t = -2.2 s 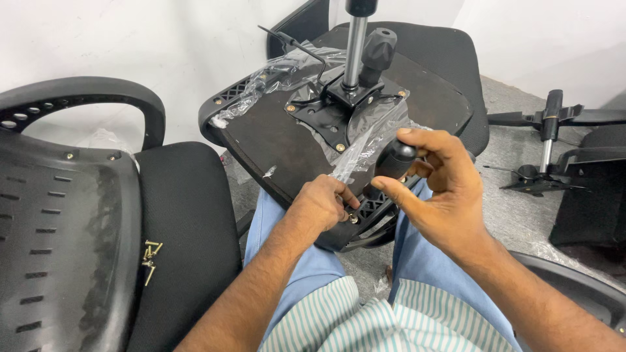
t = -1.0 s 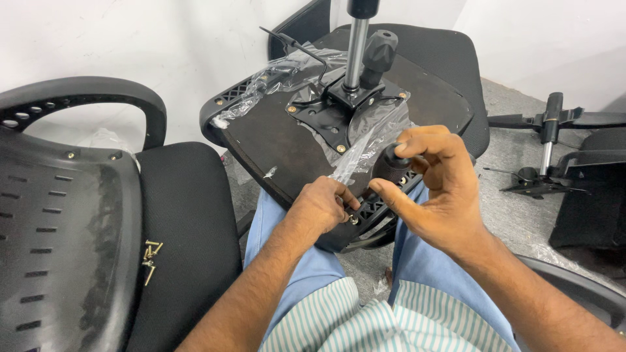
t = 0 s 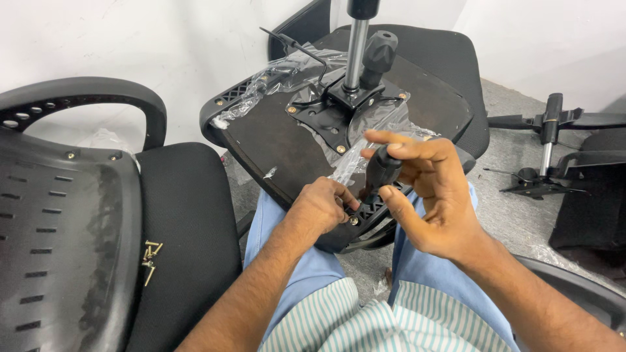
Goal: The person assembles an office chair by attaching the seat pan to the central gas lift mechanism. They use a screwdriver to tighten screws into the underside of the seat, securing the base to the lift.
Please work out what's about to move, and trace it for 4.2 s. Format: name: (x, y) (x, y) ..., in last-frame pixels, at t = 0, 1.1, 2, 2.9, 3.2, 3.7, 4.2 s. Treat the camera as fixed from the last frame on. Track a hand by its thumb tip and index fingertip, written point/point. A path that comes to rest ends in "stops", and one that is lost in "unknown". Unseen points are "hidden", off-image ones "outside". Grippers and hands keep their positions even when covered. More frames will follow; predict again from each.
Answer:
right hand: (384, 196)/(399, 156) (378, 186)/(379, 140) (375, 202)/(381, 158) (382, 194)/(375, 150) (376, 186)/(388, 144) (394, 177)/(387, 138) (385, 180)/(378, 140)

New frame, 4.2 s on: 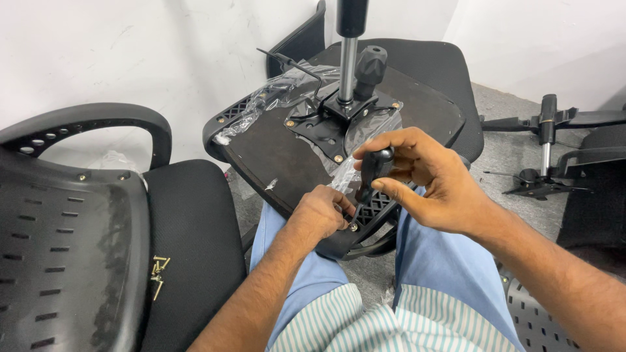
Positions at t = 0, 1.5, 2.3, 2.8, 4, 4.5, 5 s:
black-handled screwdriver: (374, 171) (373, 168) (382, 168) (385, 167) (391, 166) (385, 165) (380, 167)
left hand: (346, 227)/(352, 214) (341, 225)/(347, 217) (306, 202)/(293, 213) (297, 195)/(292, 210) (337, 213)/(326, 224) (345, 225)/(338, 231) (346, 226)/(337, 231)
right hand: (378, 185)/(369, 147) (381, 181)/(361, 153) (389, 184)/(375, 153) (390, 183)/(376, 155) (396, 180)/(382, 153) (392, 177)/(378, 150) (388, 180)/(373, 153)

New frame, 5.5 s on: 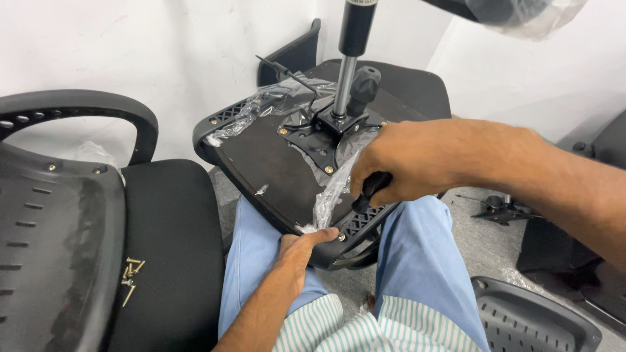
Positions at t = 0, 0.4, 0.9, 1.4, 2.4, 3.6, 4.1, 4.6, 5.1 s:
black-handled screwdriver: (370, 189) (357, 196) (351, 191) (353, 208) (352, 206) (358, 202) stops
brass screw: (341, 238) (336, 239) (332, 240) (332, 244) (330, 246) (333, 243) stops
left hand: (336, 234)/(326, 235) (332, 233)/(323, 238) (331, 235)/(320, 239) (331, 238)/(304, 243) (331, 241)/(299, 248) (330, 238)/(318, 238) stops
right hand: (387, 204)/(371, 192) (367, 200)/(344, 203) (360, 197)/(363, 197) (371, 202)/(357, 200) (369, 207)/(356, 201) (369, 210)/(365, 201) (368, 208)/(372, 201) (367, 205)/(374, 201) (368, 212)/(374, 201)

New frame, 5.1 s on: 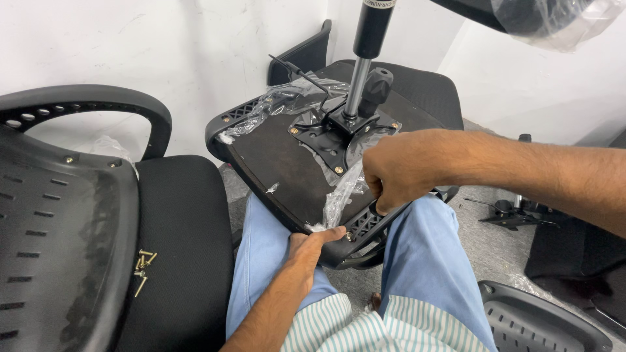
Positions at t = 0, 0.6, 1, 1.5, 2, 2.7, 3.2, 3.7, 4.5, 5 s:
black-handled screwdriver: (377, 201) (373, 204) (373, 205) (376, 205) (376, 202) (377, 200) (378, 204) (383, 201) (390, 192) (382, 197)
left hand: (344, 235)/(331, 238) (345, 236)/(329, 237) (344, 235)/(314, 240) (345, 235)/(335, 235) (347, 233)/(329, 240) (345, 235)/(329, 237) (345, 234)/(326, 237) (346, 233)/(326, 236) (346, 234)/(326, 239) (344, 234)/(321, 237)
right hand: (386, 211)/(392, 201) (388, 202)/(403, 196) (384, 204)/(402, 205) (385, 205)/(406, 202) (394, 198)/(381, 195) (385, 204)/(382, 198) (386, 204)/(393, 200) (390, 210)/(390, 198) (394, 203)/(394, 194) (385, 201)/(391, 191)

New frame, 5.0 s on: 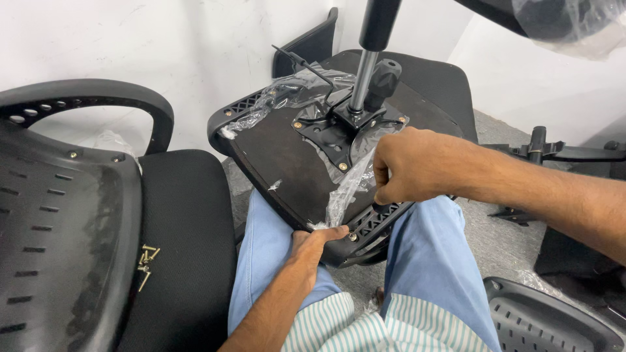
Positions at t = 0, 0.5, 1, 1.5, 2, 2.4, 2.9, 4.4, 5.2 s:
black-handled screwdriver: (384, 196) (385, 203) (389, 196) (388, 197) (389, 199) (382, 207) (385, 201) (378, 218) (374, 217)
right hand: (387, 200)/(394, 189) (392, 199)/(410, 198) (395, 203)/(399, 193) (394, 206)/(400, 196) (401, 208)/(395, 195) (397, 207)/(397, 200) (396, 206)/(386, 196) (399, 223)/(380, 207) (393, 215)/(379, 215)

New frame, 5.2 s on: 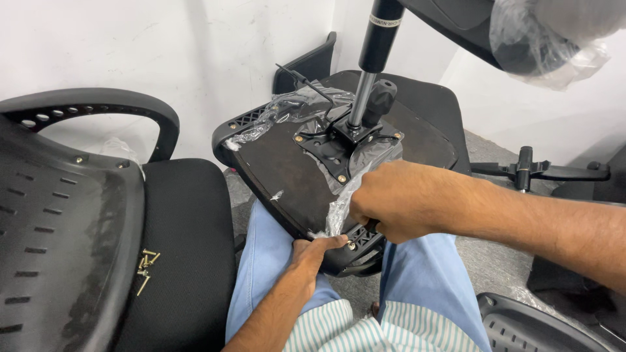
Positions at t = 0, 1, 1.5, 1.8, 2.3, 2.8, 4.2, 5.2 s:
black-handled screwdriver: (373, 224) (373, 216) (378, 215) (379, 214) (379, 214) (377, 212) (450, 174) (474, 173)
left hand: (345, 241)/(325, 244) (346, 238)/(332, 243) (347, 239)/(336, 242) (348, 239)/(329, 243) (348, 238)/(318, 243) (345, 240)/(330, 245) (342, 235)/(337, 234) (340, 233)/(333, 231)
right hand: (391, 222)/(378, 222) (386, 212)/(369, 213) (388, 210)/(372, 212) (388, 209)/(373, 210) (387, 211)/(371, 212) (389, 213)/(371, 211) (443, 195)/(452, 175) (458, 169)/(459, 166)

